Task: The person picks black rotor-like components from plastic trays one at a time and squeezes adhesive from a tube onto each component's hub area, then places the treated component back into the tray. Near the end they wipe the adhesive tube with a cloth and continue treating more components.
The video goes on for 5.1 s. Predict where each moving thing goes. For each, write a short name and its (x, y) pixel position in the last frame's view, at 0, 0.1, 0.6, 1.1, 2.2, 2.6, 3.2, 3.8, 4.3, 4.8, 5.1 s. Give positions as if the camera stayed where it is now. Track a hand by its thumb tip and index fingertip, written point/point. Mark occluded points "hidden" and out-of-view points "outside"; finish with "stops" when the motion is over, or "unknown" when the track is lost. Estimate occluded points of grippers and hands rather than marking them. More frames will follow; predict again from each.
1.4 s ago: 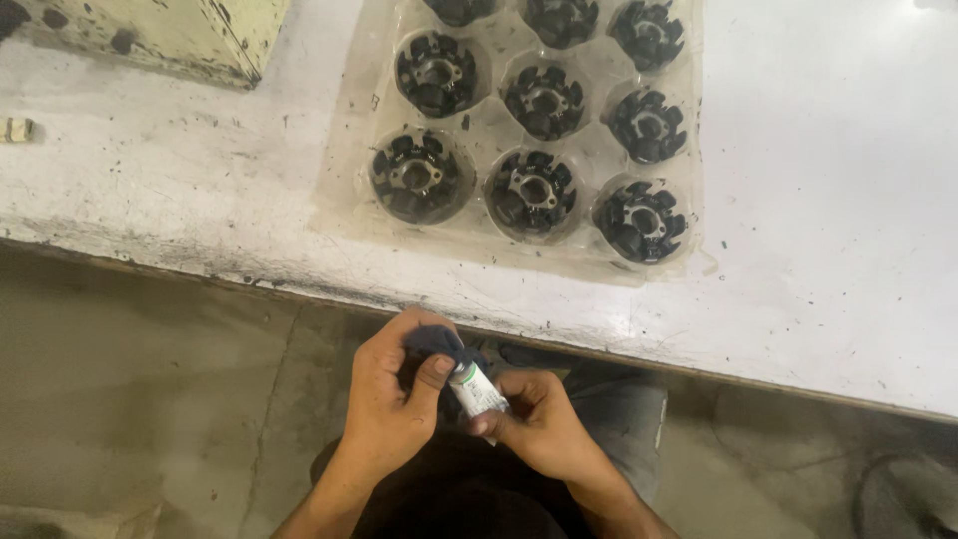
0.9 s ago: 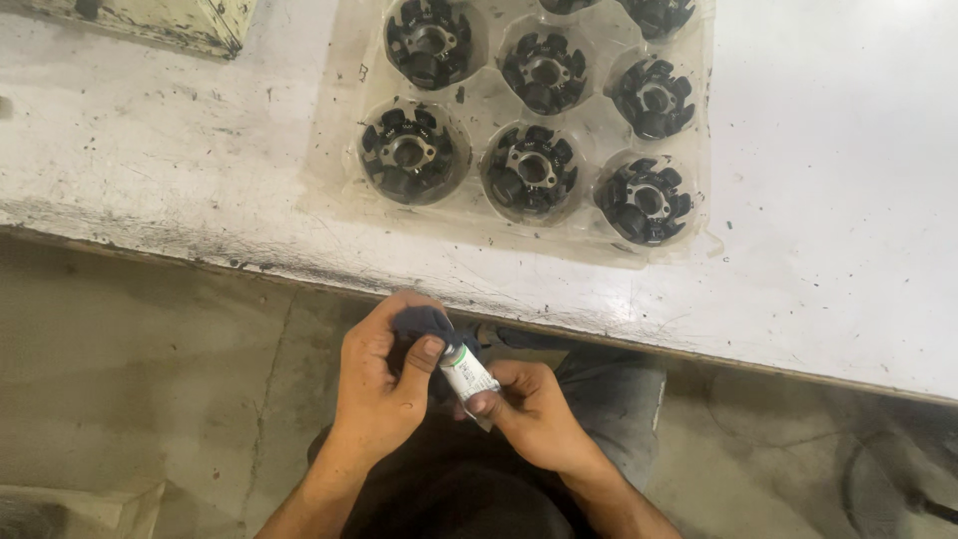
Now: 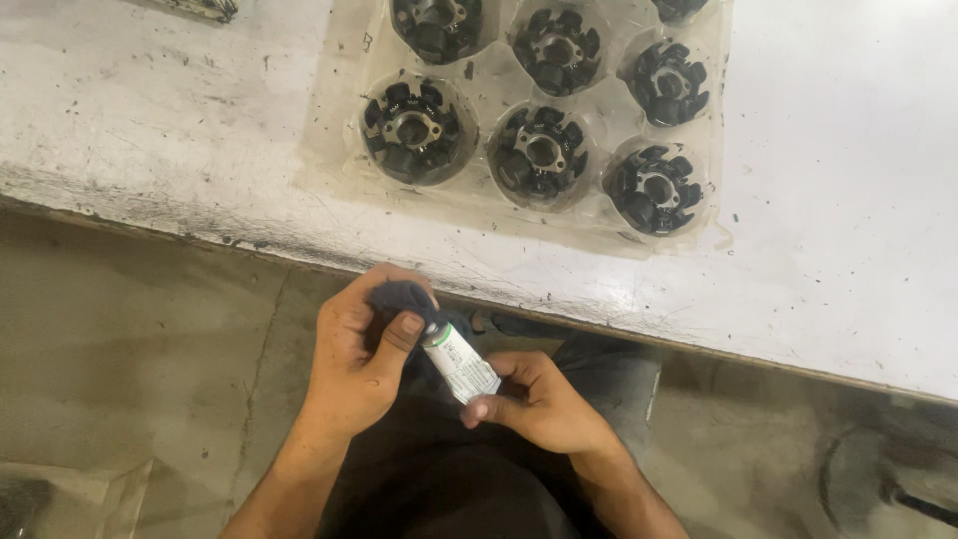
white adhesive tube: (460, 364) (460, 367) (454, 374) (458, 373) (466, 387) (478, 400) (489, 442) (495, 421) (500, 405) (504, 437) (508, 431)
dark blue cloth: (404, 302) (405, 305) (408, 309) (410, 308) (440, 306) (445, 315) (472, 339) (512, 384) (478, 315) (482, 330) (470, 340)
left hand: (426, 312)/(429, 307) (429, 316)/(431, 312) (428, 320)/(429, 315) (428, 319)/(429, 312) (446, 318)/(458, 318) (459, 328)/(465, 325) (476, 355)/(487, 359) (529, 392)/(524, 368) (490, 328)/(495, 327) (485, 342)/(492, 350) (478, 358)/(486, 347)
right hand: (470, 406)/(464, 398) (467, 408)/(464, 403) (460, 400)/(452, 407) (469, 411)/(461, 392) (483, 442)/(468, 440) (504, 448)/(498, 454) (483, 519)/(498, 492) (515, 429)/(524, 444) (499, 457)/(492, 456) (497, 523)/(482, 481) (497, 519)/(490, 465)

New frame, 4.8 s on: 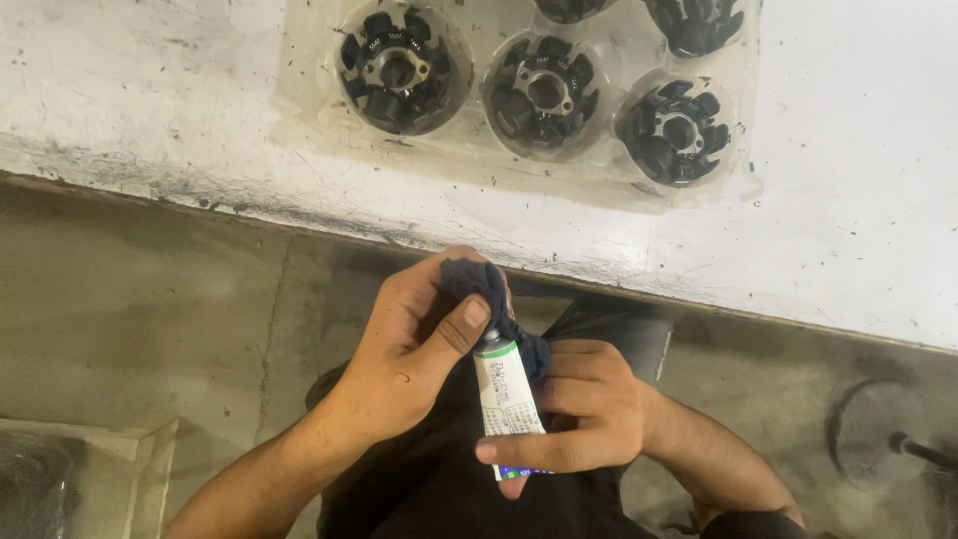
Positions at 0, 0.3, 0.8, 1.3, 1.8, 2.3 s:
white adhesive tube: (507, 404) (511, 398) (524, 365) (506, 336) (505, 317) (510, 278)
dark blue cloth: (482, 292) (468, 303) (457, 348) (431, 327) (418, 314) (340, 264)
left hand: (485, 305)/(494, 313) (476, 323)/(487, 310) (478, 357)/(461, 333) (445, 329)/(430, 315) (422, 309)/(414, 302) (317, 275)/(306, 245)
right hand: (502, 489)/(485, 449) (502, 484)/(493, 433) (516, 396)/(532, 331) (504, 351)/(536, 322) (504, 324)/(520, 292) (534, 282)/(511, 266)

